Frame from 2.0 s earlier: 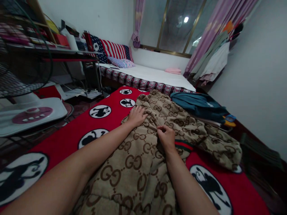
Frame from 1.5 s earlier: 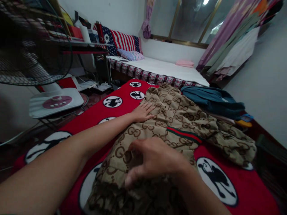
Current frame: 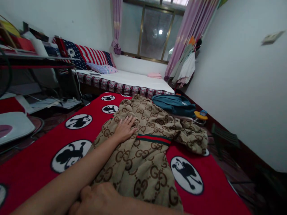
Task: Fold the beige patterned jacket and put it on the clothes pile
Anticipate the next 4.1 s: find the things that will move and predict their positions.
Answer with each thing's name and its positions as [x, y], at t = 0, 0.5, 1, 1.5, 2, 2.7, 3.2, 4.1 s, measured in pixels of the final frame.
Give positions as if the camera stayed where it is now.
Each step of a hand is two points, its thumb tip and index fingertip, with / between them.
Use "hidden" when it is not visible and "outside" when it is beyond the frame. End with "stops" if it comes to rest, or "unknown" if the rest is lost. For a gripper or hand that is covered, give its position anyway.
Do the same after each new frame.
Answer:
beige patterned jacket: [141, 145] [140, 144] [139, 148] [125, 156] [132, 154] [133, 159] [133, 157] [132, 150]
left hand: [136, 129]/[136, 119] [136, 128]/[135, 119] [134, 124]/[131, 113] [128, 121]/[121, 107] [140, 130]/[146, 128] [151, 125]/[157, 127] [147, 113]/[143, 110] [138, 131]/[139, 126]

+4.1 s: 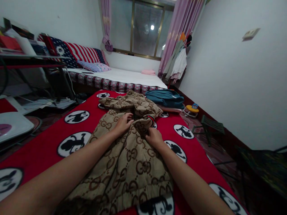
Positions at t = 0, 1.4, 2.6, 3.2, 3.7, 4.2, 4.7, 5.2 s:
left hand: [133, 121]/[134, 116] [139, 128]/[139, 119] [138, 128]/[137, 122] [119, 109]/[122, 108] [103, 102]/[108, 101] [95, 103]/[100, 98] [144, 112]/[145, 103] [145, 90]/[145, 90]
right hand: [146, 134]/[146, 133] [176, 175]/[176, 170] [145, 133]/[145, 125] [147, 133]/[146, 129] [154, 129]/[153, 125] [162, 164]/[160, 145] [163, 182]/[160, 150] [135, 189]/[136, 153]

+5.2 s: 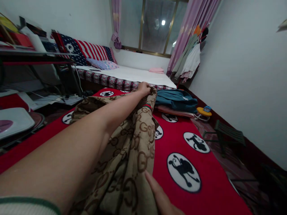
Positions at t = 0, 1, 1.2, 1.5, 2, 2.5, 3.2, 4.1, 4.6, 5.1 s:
beige patterned jacket: [128, 140] [117, 143] [113, 144] [114, 144] [115, 132] [118, 128] [117, 129] [119, 133] stops
left hand: [151, 89]/[151, 89] [131, 118]/[132, 114] [135, 111]/[132, 110] [129, 117]/[129, 114] [145, 128]/[148, 123] [146, 133]/[148, 126] [140, 121]/[144, 125] unknown
right hand: outside/[135, 169] outside/[136, 192] outside [141, 207]/[137, 210] [126, 173]/[121, 168] [149, 98]/[152, 92] [141, 100]/[146, 95] [134, 112]/[136, 108] [142, 108]/[146, 107] [154, 101]/[146, 105]

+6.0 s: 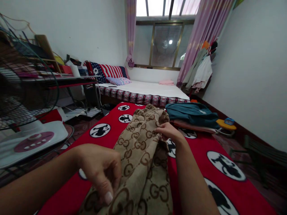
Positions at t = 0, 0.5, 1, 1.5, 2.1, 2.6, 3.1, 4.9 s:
beige patterned jacket: [140, 152] [145, 150] [144, 146] [145, 146] [140, 155] [134, 166] [131, 172] [150, 124]
left hand: [112, 204]/[108, 205] [154, 131]/[154, 122] [160, 146]/[162, 141] [159, 143]/[154, 130] [159, 143]/[154, 130] [137, 162]/[139, 144] [125, 169]/[134, 159] [140, 115]/[134, 112]
right hand: [154, 131]/[159, 134] [169, 119]/[171, 118] [166, 113]/[167, 116] [161, 123]/[162, 119] outside/[120, 182] [147, 193]/[144, 180] outside/[143, 207] [170, 120]/[171, 119]

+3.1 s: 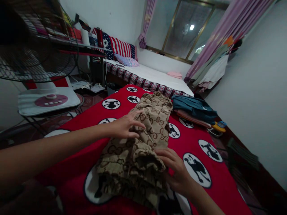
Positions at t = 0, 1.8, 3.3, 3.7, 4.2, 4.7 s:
beige patterned jacket: [143, 136] [159, 107] [150, 125] [150, 127] [150, 128] [164, 99]
left hand: [137, 134]/[144, 129] [152, 97]/[145, 94] [154, 111]/[154, 102] [149, 105]/[146, 97] [150, 107]/[143, 104] [147, 89]/[148, 84]
right hand: [159, 167]/[152, 156] [178, 106]/[178, 106] [158, 116]/[163, 112] [170, 119]/[167, 116] [168, 121]/[168, 120] [181, 112]/[187, 101]

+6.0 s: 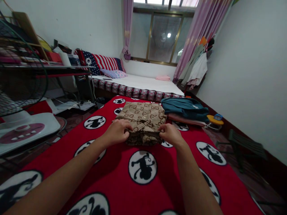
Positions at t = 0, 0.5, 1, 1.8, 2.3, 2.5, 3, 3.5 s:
beige patterned jacket: [142, 122] [141, 121] [142, 122] [144, 123] [144, 123] [145, 123] [128, 135] [127, 138]
left hand: [126, 132]/[132, 132] [155, 144]/[157, 139] [153, 145]/[155, 145] [133, 119]/[131, 121] [127, 122]/[118, 117] [129, 123]/[120, 116] [114, 119]/[111, 115] [115, 122]/[115, 115]
right hand: [163, 135]/[157, 133] [165, 122]/[165, 125] [169, 120]/[168, 121] [149, 126]/[147, 122] [156, 124]/[167, 120] [155, 125]/[168, 119] [126, 135]/[125, 134] [154, 123]/[152, 130]

